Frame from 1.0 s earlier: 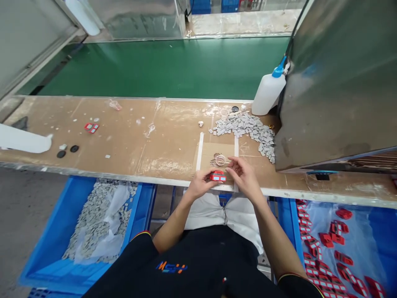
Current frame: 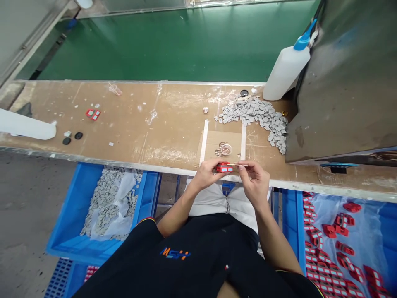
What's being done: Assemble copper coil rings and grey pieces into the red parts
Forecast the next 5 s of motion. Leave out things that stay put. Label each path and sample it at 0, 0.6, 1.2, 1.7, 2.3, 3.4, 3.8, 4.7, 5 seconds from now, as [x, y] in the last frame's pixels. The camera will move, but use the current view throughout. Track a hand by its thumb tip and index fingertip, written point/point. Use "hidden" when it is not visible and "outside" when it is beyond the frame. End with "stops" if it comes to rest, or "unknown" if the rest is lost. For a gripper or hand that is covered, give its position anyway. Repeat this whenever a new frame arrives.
red toy car body: [224, 168] [225, 168] [222, 167] [222, 169] [228, 170] [242, 178] [241, 180] [262, 190] [280, 193]
thin wooden glue stick: [236, 165] [235, 165] [232, 148] [231, 152] stops
left hand: [230, 173]/[228, 165] [231, 172]/[229, 165] [228, 172]/[226, 164] [226, 172]/[226, 165] [231, 176]/[229, 166] [243, 181]/[247, 173] [241, 182]/[243, 176] [255, 190]/[263, 188] [276, 198]/[281, 193]
right hand: [239, 165]/[236, 165] [237, 166]/[233, 167] [235, 151]/[230, 151] [244, 126]/[242, 123] [257, 137]/[252, 138] [248, 176]/[247, 173] [248, 176]/[246, 182] [271, 198]/[262, 185] [281, 200]/[283, 186]

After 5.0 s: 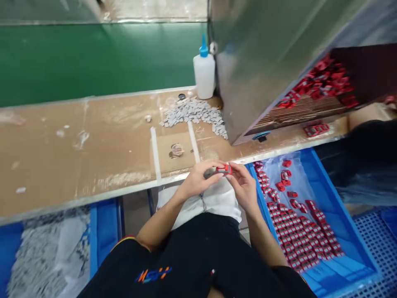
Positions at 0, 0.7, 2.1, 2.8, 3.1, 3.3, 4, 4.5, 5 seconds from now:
red toy car body: [224, 170] [222, 174] [214, 180] [231, 175] [309, 137] [312, 128] hidden hidden hidden
red toy car body: hidden hidden hidden hidden hidden hidden hidden [212, 169] [187, 162]
left hand: [222, 175]/[225, 170] [221, 176]/[222, 175] [221, 190]/[224, 175] [225, 184]/[228, 168] [210, 169]/[212, 165] [208, 168]/[209, 166] [205, 170]/[207, 170] [217, 179]/[222, 162] [188, 172]/[187, 153]
right hand: [226, 175]/[226, 164] [222, 177]/[221, 167] [220, 182]/[219, 183] [241, 176]/[240, 180] [305, 139]/[302, 141] [308, 128]/[307, 129] [328, 103]/[327, 104] [213, 160]/[211, 166] [184, 166]/[190, 164]

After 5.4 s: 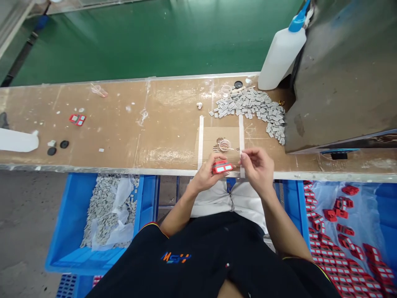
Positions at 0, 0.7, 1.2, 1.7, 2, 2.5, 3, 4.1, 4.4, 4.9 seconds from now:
red toy car body: [223, 167] [226, 167] [227, 167] [226, 166] [226, 167] [225, 165] [225, 167] [239, 174] stops
thin wooden glue stick: [234, 149] [236, 147] [236, 162] [235, 162] [236, 161] [228, 144] [232, 146] stops
small grey plastic piece: hidden hidden hidden hidden hidden hidden [249, 116] [244, 170] [243, 172] hidden
left hand: [230, 172]/[228, 159] [228, 170]/[230, 162] [230, 169]/[230, 163] [230, 169]/[231, 163] [229, 170]/[231, 162] [229, 172]/[226, 164] [229, 171]/[227, 164] [241, 177]/[243, 170] [240, 177]/[240, 172] [241, 174]/[240, 169]
right hand: [237, 155]/[237, 155] [242, 148]/[238, 148] [238, 162]/[233, 163] [237, 163]/[230, 164] [240, 161]/[234, 162] [230, 144]/[226, 142] [248, 117]/[245, 114] [246, 169]/[244, 173] [245, 173]/[239, 176] [244, 173]/[241, 165]

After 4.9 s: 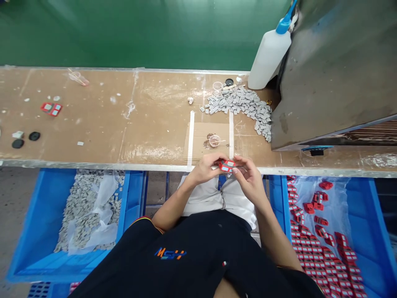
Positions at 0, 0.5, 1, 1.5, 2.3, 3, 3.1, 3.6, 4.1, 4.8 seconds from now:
red toy car body: [228, 166] [228, 162] [229, 158] [226, 165] [227, 164] outside hidden hidden hidden hidden
red toy car body: hidden hidden hidden hidden hidden hidden hidden [382, 148] [224, 163] [222, 162]
left hand: [230, 169]/[228, 164] [227, 166]/[225, 167] [231, 170]/[233, 156] [230, 171]/[230, 164] [230, 172]/[230, 164] [235, 166]/[231, 163] [235, 165]/[232, 164] [230, 167]/[231, 169] [227, 167]/[229, 156] [228, 167]/[227, 158]
right hand: [232, 168]/[230, 160] [228, 166]/[228, 159] [234, 165]/[233, 159] [230, 167]/[231, 171] [230, 165]/[233, 173] outside outside [359, 144]/[369, 144] [233, 156]/[230, 164] [224, 137]/[222, 139]

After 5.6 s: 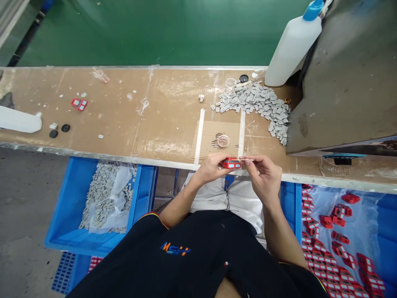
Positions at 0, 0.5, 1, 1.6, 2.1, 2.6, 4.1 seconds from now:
thin wooden glue stick: [244, 159] [243, 159] [248, 146] [229, 142] stops
right hand: [246, 159]/[243, 160] [246, 160]/[242, 161] [254, 144]/[250, 145] [247, 113]/[246, 110] [252, 111]/[247, 113] [255, 115]/[248, 117] [239, 166]/[240, 171]

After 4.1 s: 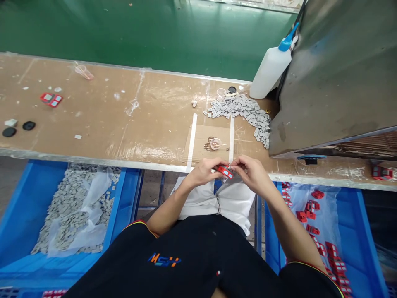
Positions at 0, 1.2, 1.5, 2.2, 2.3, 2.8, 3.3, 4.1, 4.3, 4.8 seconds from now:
red toy car body: [224, 171] [228, 167] [226, 168] [224, 166] [223, 167] [272, 176] [391, 169] hidden hidden hidden
red toy car body: hidden hidden hidden hidden hidden hidden hidden [267, 183] [227, 171] [225, 167]
left hand: [226, 175]/[229, 167] [226, 172]/[227, 169] [226, 172]/[222, 173] [227, 174]/[230, 164] [227, 174]/[229, 165] [227, 174]/[231, 164] [232, 170]/[229, 168] [233, 184]/[238, 166] [229, 181]/[232, 162] [227, 173]/[231, 163]
right hand: [231, 167]/[232, 172] [226, 173]/[233, 160] [226, 173]/[226, 170] [230, 171]/[231, 174] [229, 170]/[232, 175] [281, 182]/[278, 187] [392, 166]/[394, 167] [270, 185]/[274, 180] [230, 176]/[229, 171] [223, 145]/[220, 143]

